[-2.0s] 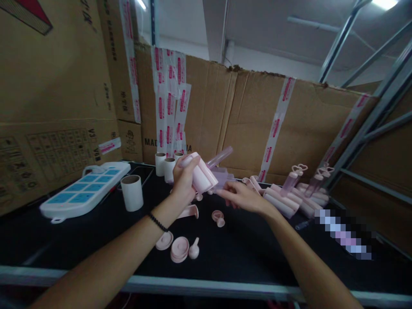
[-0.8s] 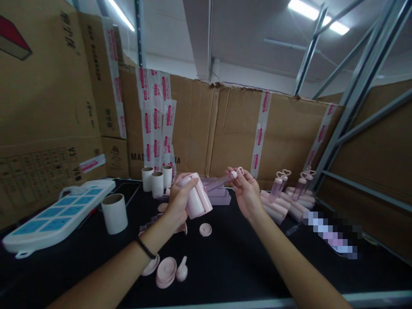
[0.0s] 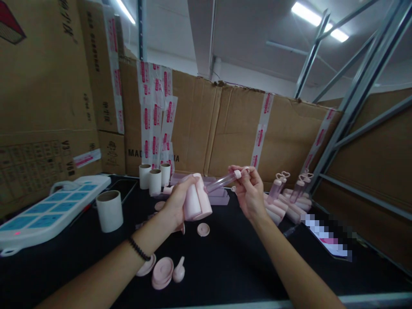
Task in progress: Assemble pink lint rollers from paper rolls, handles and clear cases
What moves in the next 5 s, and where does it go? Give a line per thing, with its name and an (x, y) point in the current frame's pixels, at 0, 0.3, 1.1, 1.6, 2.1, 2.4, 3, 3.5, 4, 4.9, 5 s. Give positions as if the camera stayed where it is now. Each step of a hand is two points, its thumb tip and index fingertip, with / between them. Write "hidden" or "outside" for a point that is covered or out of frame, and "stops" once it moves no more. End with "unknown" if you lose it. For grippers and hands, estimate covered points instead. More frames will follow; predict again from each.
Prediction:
pink lint roller with clear handle: (197, 200) (196, 201) (197, 201) (193, 199) (192, 197) (191, 197) (194, 199) (220, 213) (239, 243) (228, 255) (223, 257)
pink heart-loop handle cap: (241, 173) (241, 173) (244, 177) (243, 178) (241, 177) (240, 179) (242, 179) (258, 174) (249, 184) (233, 202) (230, 202)
left hand: (200, 178)/(199, 181) (200, 178)/(199, 181) (203, 179)/(202, 182) (201, 176)/(201, 180) (199, 176)/(198, 178) (198, 175)/(197, 179) (200, 177)/(199, 177) (220, 188)/(219, 191) (237, 251)/(239, 234) (245, 219)/(240, 220) (245, 218)/(238, 221)
right hand: (243, 171)/(243, 173) (242, 171)/(243, 174) (247, 172)/(250, 179) (245, 174)/(249, 179) (245, 172)/(235, 173) (243, 175)/(235, 177) (247, 173)/(238, 176) (268, 164)/(261, 172) (249, 180)/(246, 189) (231, 196)/(225, 200) (229, 198)/(226, 203)

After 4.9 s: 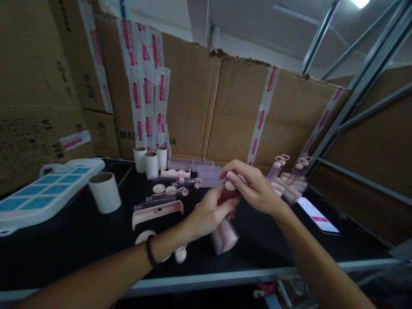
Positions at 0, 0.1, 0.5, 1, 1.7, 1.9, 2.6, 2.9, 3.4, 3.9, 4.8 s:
pink lint roller with clear handle: (225, 232) (220, 234) (209, 234) (208, 235) (211, 231) (219, 226) (220, 212) (225, 208) (263, 197) stops
pink heart-loop handle cap: (230, 182) (228, 182) (222, 182) (223, 183) (223, 175) (226, 172) (231, 170) (238, 170) (278, 163) stops
white paper roll: (151, 166) (151, 166) (151, 166) (151, 166) (151, 166) (151, 166) (151, 166) (151, 166) (151, 166) (151, 166) (150, 150)
left hand: (242, 199)/(237, 201) (243, 198)/(235, 201) (241, 193)/(228, 203) (238, 195)/(225, 205) (235, 190)/(230, 199) (233, 190)/(235, 193) (218, 190)/(230, 181) (208, 181)/(218, 175) (202, 172)/(206, 167) (185, 166)/(187, 163) (155, 146)/(151, 146)
right hand: (229, 176)/(222, 181) (227, 179)/(223, 184) (220, 180)/(228, 189) (221, 180)/(229, 189) (222, 172)/(227, 181) (222, 169)/(227, 178) (227, 207)/(229, 183) (230, 215)/(228, 204) (265, 202)/(265, 193) (270, 193)/(268, 191) (193, 211)/(197, 202)

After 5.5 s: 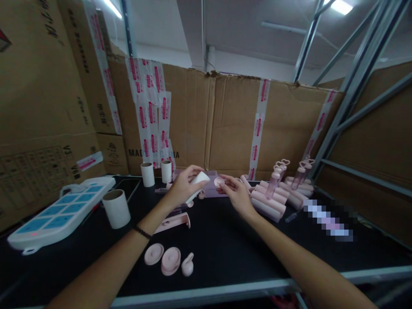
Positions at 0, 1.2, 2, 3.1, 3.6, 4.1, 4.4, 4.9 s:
white paper roll: (198, 184) (205, 187) (195, 185) hidden hidden (201, 182) (207, 181) (207, 180)
round pink end cap: (171, 258) (171, 258) (171, 258) (183, 240) (206, 199) (212, 193) (220, 186) (219, 186)
left hand: (209, 183)/(204, 173) (215, 190)/(213, 182) (204, 176)/(203, 171) unknown
right hand: (220, 184)/(219, 177) (217, 190)/(215, 181) (212, 194)/(212, 181) (180, 253)/(183, 238) (202, 207)/(204, 197) (206, 198)/(212, 189) (213, 191)/(216, 181) (213, 192)/(217, 175)

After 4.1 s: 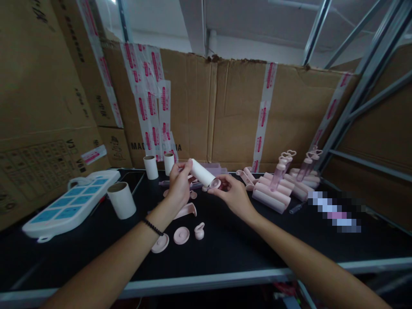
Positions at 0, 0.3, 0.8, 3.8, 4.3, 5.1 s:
white paper roll: (203, 173) (209, 172) (209, 172) (195, 177) (202, 177) (206, 178)
round pink end cap: (215, 185) (223, 178) (222, 178) hidden hidden hidden
pink roller frame: (245, 179) (245, 179) (245, 179) (238, 164) (215, 174) (216, 177)
left hand: (192, 160)/(187, 167) (199, 162)/(192, 168) (200, 163)/(193, 167) (192, 165)/(195, 165) (201, 167)/(200, 166) (208, 169)/(203, 164)
right hand: (209, 190)/(214, 180) (215, 182)/(219, 172) (216, 184)/(219, 166) (238, 168)/(241, 168) (215, 167)/(214, 177) (217, 170)/(214, 179)

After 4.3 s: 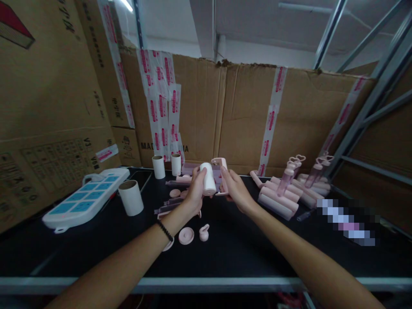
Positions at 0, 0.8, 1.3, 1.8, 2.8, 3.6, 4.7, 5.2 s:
white paper roll: (208, 179) (212, 179) (216, 182) (216, 182) (221, 182) (225, 188) (202, 170) (194, 166)
pink roller frame: (221, 176) (222, 179) (225, 190) (225, 190) (228, 190) (232, 194) (194, 169) (187, 167)
left hand: (207, 169)/(206, 167) (215, 171)/(210, 165) (224, 176)/(221, 164) (226, 181)/(223, 166) (229, 186)/(226, 160) (236, 196)/(227, 162) (187, 156)/(204, 162) (183, 154)/(196, 158)
right hand: (222, 168)/(221, 178) (224, 172)/(220, 181) (232, 165)/(228, 175) (231, 163)/(228, 174) (236, 165)/(233, 175) (247, 174)/(233, 175) (214, 185)/(208, 174) (216, 181)/(212, 178)

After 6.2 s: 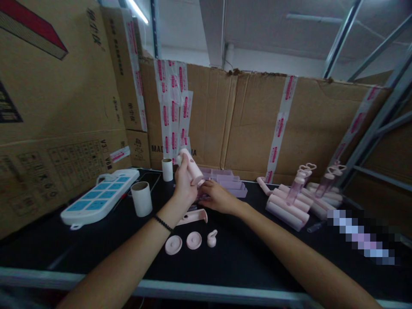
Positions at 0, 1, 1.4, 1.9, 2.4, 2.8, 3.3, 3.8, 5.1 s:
white paper roll: (182, 162) (201, 171) (207, 174) (208, 174) (208, 174) (210, 174) (209, 175) (210, 175) hidden
pink roller frame: (192, 166) (210, 171) (216, 174) (216, 174) (218, 174) (219, 175) (219, 176) (219, 176) (241, 206)
clear purple handle: (200, 198) (235, 172) (237, 174) (237, 174) (237, 175) (237, 177) (236, 177) (235, 178) (244, 190)
left hand: (186, 153)/(188, 160) (211, 166)/(208, 163) (217, 168)/(213, 166) (217, 168)/(213, 164) (220, 168)/(213, 164) (222, 169)/(214, 163) (222, 170)/(213, 163) (224, 171)/(215, 164) (239, 204)/(239, 200)
right hand: (200, 203)/(199, 197) (249, 176)/(249, 169) (246, 178)/(247, 171) (246, 178)/(246, 170) (248, 176)/(246, 173) (249, 173)/(248, 179) (247, 175)/(247, 181) (247, 175)/(245, 181) (244, 181)/(250, 184)

